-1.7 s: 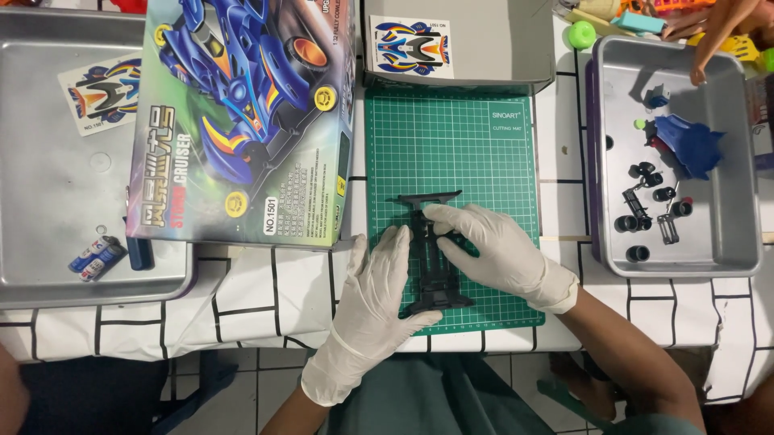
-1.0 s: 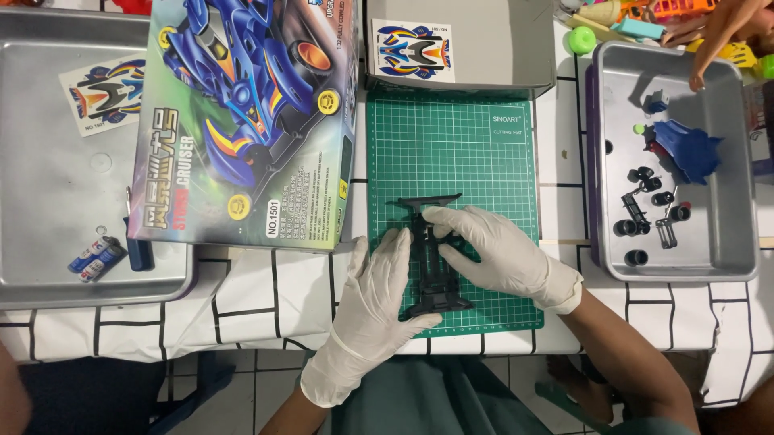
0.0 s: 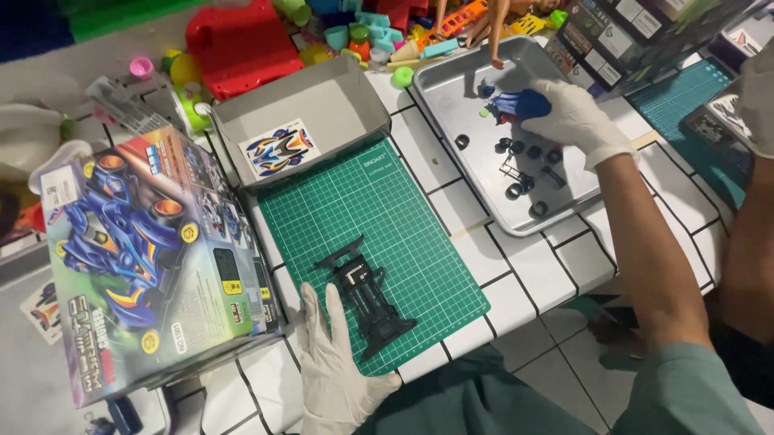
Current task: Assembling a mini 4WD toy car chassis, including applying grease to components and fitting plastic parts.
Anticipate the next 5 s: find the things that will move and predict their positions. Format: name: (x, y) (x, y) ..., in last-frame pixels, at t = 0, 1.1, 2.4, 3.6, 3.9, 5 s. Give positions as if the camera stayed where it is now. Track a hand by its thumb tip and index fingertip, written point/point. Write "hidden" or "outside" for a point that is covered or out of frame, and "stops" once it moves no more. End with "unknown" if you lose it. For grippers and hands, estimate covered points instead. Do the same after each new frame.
small silver motor with blue cap: (486, 89) (486, 89) (486, 87) (423, 168) (391, 205) hidden
blue car body shell: (522, 105) (526, 129) (490, 160) stops
left hand: (399, 379)/(327, 287) (401, 361)/(323, 289) (394, 365)/(321, 291) (413, 344)/(327, 287) (411, 348)/(329, 286) (379, 350)/(324, 299)
right hand: (528, 124)/(526, 88) (505, 96)/(509, 93) (502, 86)/(486, 77) (428, 172)/(413, 155) (387, 204)/(379, 191) (387, 239)/(381, 230)

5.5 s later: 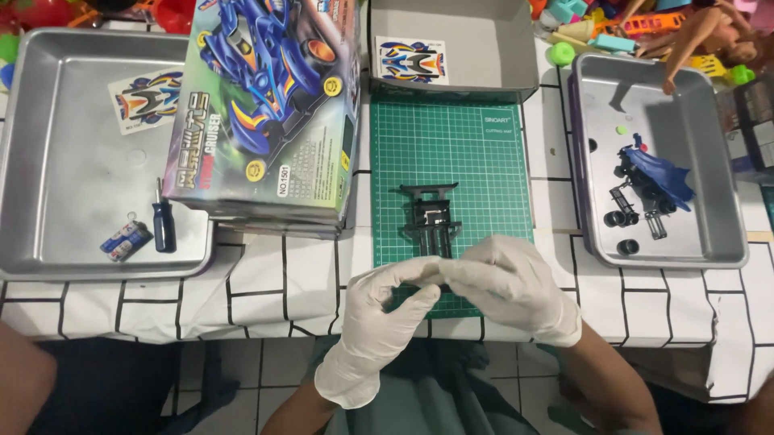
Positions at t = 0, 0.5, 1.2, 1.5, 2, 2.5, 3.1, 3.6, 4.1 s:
small silver motor with blue cap: hidden (500, 270) (465, 299) (458, 300) (460, 297) (462, 300) (447, 303) (449, 307) (440, 289)
tiny white pinion gear: (452, 235) (423, 295) hidden hidden hidden hidden hidden hidden hidden
left hand: (438, 287)/(440, 267) (434, 298)/(428, 295) (452, 321)/(434, 308) (444, 324)/(427, 309) (447, 318)/(434, 300) (449, 320)/(437, 294) (444, 316)/(435, 295) (438, 322)/(428, 305) (432, 303)/(424, 287)
right hand: (453, 262)/(445, 259) (481, 288)/(499, 228) (474, 314)/(471, 282) (466, 317)/(469, 285) (472, 312)/(472, 284) (467, 314)/(464, 280) (450, 317)/(444, 278) (458, 319)/(453, 281) (443, 295)/(436, 265)

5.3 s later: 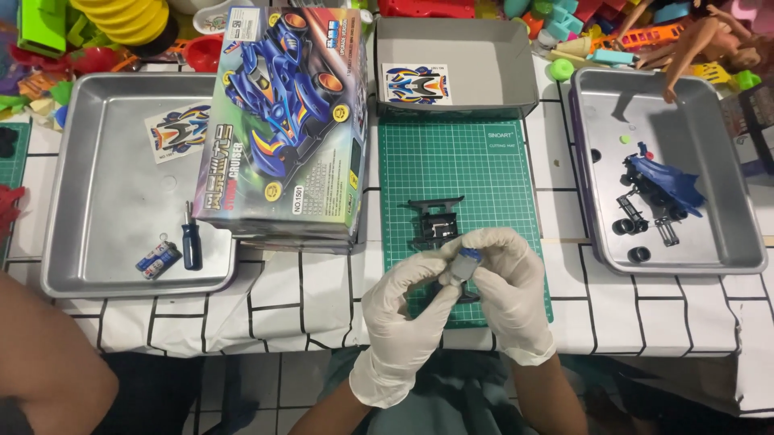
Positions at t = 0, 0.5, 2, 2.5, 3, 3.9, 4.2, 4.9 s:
small silver motor with blue cap: (464, 263) (452, 275) (439, 295) (459, 314) (463, 330) (473, 313) (448, 307) (447, 223)
tiny white pinion gear: (455, 282) (440, 290) hidden (453, 335) (454, 329) (455, 318) (429, 300) (433, 224)
left hand: (456, 282)/(441, 267) (448, 295)/(435, 271) (443, 309)/(426, 275) (463, 336)/(430, 276) (458, 353)/(450, 306) (451, 317)/(440, 273) (448, 309)/(449, 293) (474, 314)/(411, 230)
right hand: (467, 266)/(468, 247) (457, 279)/(460, 257) (443, 300)/(445, 261) (470, 322)/(461, 303) (475, 333)/(466, 306) (478, 322)/(485, 300) (455, 336)/(459, 305) (449, 233)/(445, 226)

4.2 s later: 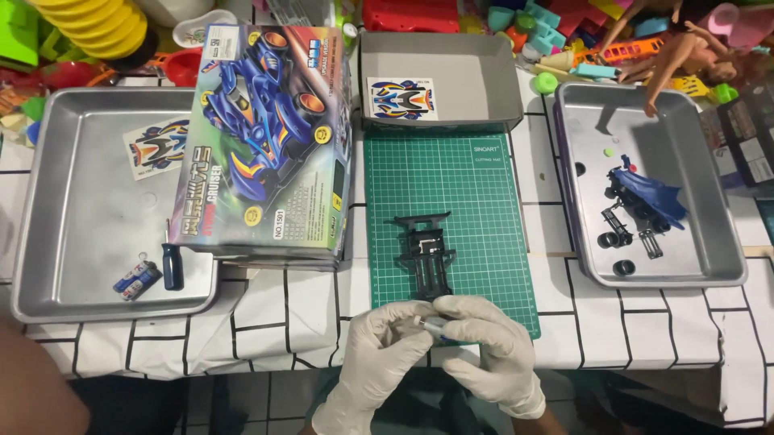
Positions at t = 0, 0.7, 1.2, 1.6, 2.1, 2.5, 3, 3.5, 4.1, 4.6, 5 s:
small silver motor with blue cap: (437, 327) (435, 239) (431, 244) stops
tiny white pinion gear: (417, 320) (422, 241) (419, 244) stops
left hand: (437, 330)/(437, 313) (463, 330)/(399, 247) (456, 321)/(409, 249) (454, 319)/(408, 251) (449, 332)/(407, 251) (442, 333)/(407, 255) (455, 355)/(404, 246) (433, 332)/(400, 251) (424, 323)/(397, 247) (433, 327)/(399, 247) (441, 332)/(388, 250)
right hand: (443, 360)/(447, 328) (437, 250)/(433, 243) (435, 253)/(429, 250) (434, 258)/(424, 250) (464, 253)/(446, 236) (463, 253)/(441, 232) (462, 260)/(443, 228) (627, 213)/(618, 187) (684, 225)/(666, 207) (626, 208)/(615, 199) (604, 202)/(602, 198)

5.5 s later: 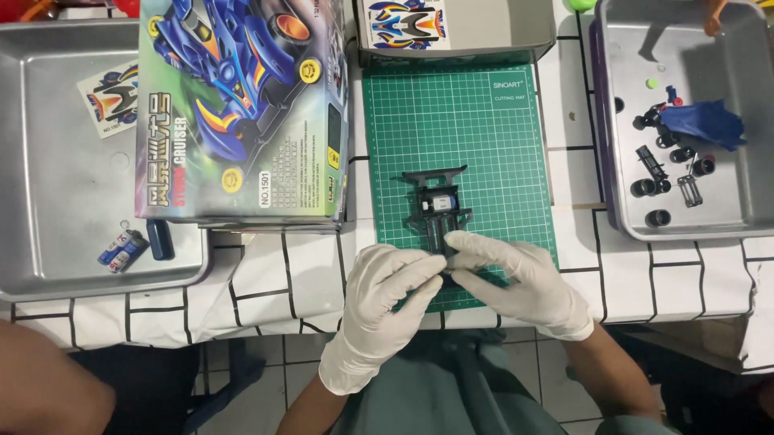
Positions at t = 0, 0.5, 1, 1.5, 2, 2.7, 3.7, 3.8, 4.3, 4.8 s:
small metal battery contact: (445, 268) (447, 279) (449, 261) (445, 255) (446, 256) (450, 254) (452, 253) (450, 254) (447, 253) hidden
left hand: (436, 266)/(440, 261) (427, 273)/(431, 284) (459, 289)/(440, 267) (443, 266)/(438, 264) (441, 261)/(434, 276) (440, 266)/(444, 269) (447, 264)/(442, 270) (447, 262)/(441, 268) (442, 263)/(438, 270) (443, 269)/(438, 260)
right hand: (456, 273)/(456, 234) (458, 279)/(452, 233) (466, 274)/(468, 245) (464, 260)/(453, 236) (478, 272)/(464, 247) (480, 269)/(461, 243) stops

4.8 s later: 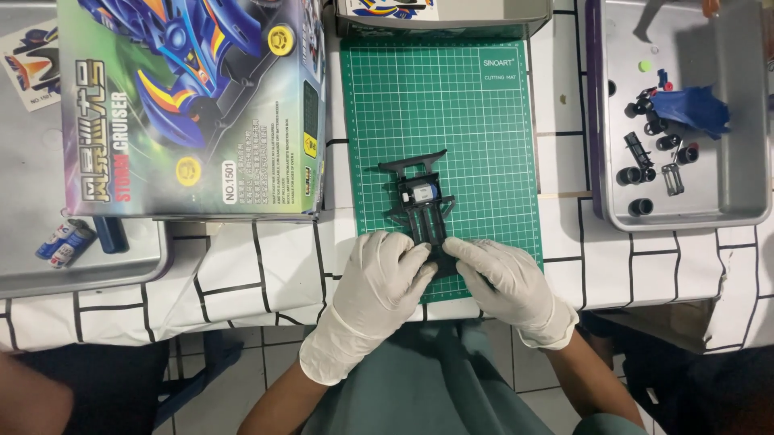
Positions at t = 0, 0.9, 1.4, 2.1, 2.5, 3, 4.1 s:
left hand: (430, 262)/(425, 253) (432, 262)/(425, 254) (432, 261)/(427, 250) (433, 262)/(427, 252) (433, 262)/(426, 252) (428, 273)/(416, 260) (72, 240)/(59, 234)
right hand: (463, 258)/(451, 240) (466, 255)/(453, 240) (469, 255)/(453, 242) (467, 254)/(450, 243) (469, 252)/(457, 239) (481, 249)/(468, 235) (478, 257)/(466, 238)

